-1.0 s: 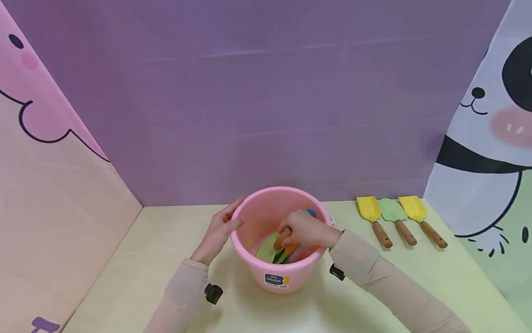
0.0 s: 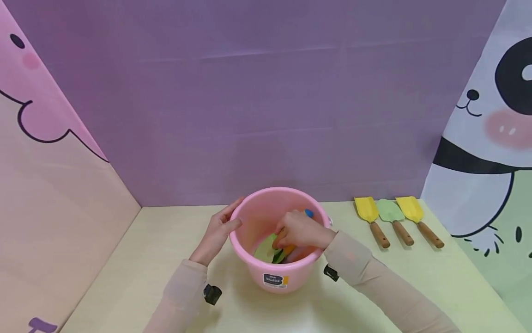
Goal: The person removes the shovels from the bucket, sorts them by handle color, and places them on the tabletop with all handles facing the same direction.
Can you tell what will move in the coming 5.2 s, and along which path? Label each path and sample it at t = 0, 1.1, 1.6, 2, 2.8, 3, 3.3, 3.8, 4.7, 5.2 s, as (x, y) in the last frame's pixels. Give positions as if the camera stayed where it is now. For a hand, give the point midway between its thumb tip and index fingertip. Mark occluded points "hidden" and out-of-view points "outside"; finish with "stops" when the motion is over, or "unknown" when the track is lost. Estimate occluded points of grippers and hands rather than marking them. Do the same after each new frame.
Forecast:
light green shovel with wooden handle: (273, 245) (286, 214) (301, 194) (318, 186) (333, 194) (335, 196) (338, 200) (342, 209) (346, 221) (349, 222)
right hand: (267, 244) (287, 214) (308, 194) (321, 189) (332, 199) (333, 201) (336, 206) (339, 214) (341, 226) (343, 227)

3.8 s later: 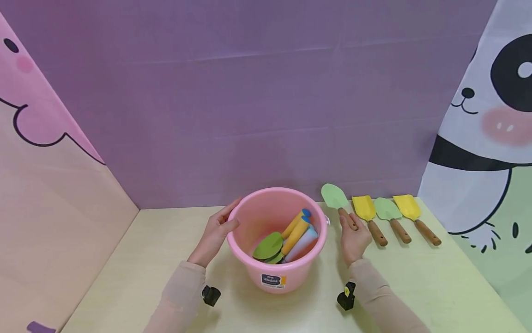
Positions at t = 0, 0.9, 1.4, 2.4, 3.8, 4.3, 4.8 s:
light green shovel with wooden handle: (340, 207) (346, 219) (352, 219) (365, 216) (366, 220) (371, 215) (371, 215)
right hand: (337, 213) (339, 225) (341, 226) (342, 226) (343, 227) (346, 219) (348, 200)

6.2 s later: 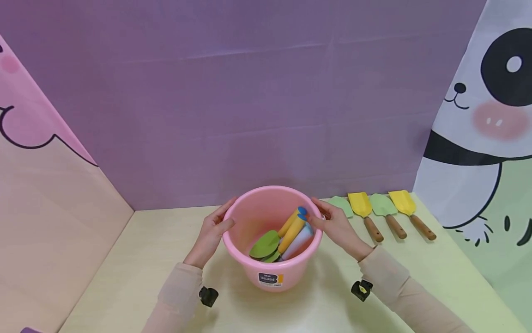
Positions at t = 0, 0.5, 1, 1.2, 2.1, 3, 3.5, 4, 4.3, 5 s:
pink plastic bucket: (272, 238) (276, 237) (289, 238) (294, 237) (304, 236) stops
left hand: (229, 207) (231, 208) (243, 208) (247, 208) (255, 208) (254, 209) (255, 209) (277, 207) (296, 199) (317, 209)
right hand: (301, 206) (304, 207) (314, 204) (318, 204) (326, 202) stops

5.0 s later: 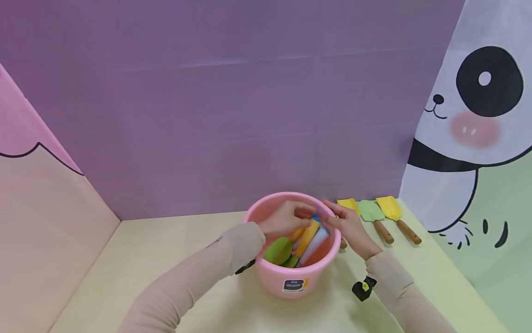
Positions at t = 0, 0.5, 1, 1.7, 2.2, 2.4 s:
green shovel with yellow handle: (298, 253) (301, 255) (300, 254) (287, 253) (280, 246) hidden
left hand: (307, 216) (312, 227) (305, 228) (288, 224) (283, 221) unknown

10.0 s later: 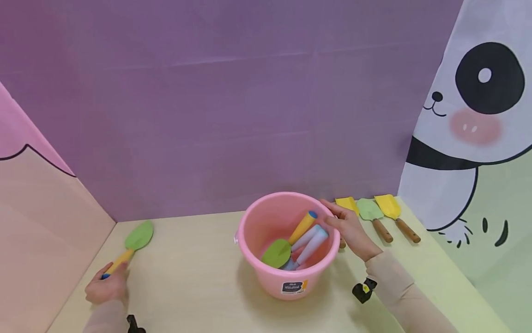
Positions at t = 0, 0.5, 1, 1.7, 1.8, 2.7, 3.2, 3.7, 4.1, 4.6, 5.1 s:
left hand: (117, 256) (119, 258) (117, 259) (117, 261) (118, 260) (105, 263) (108, 250) (139, 232) (172, 224) (217, 228) (252, 234)

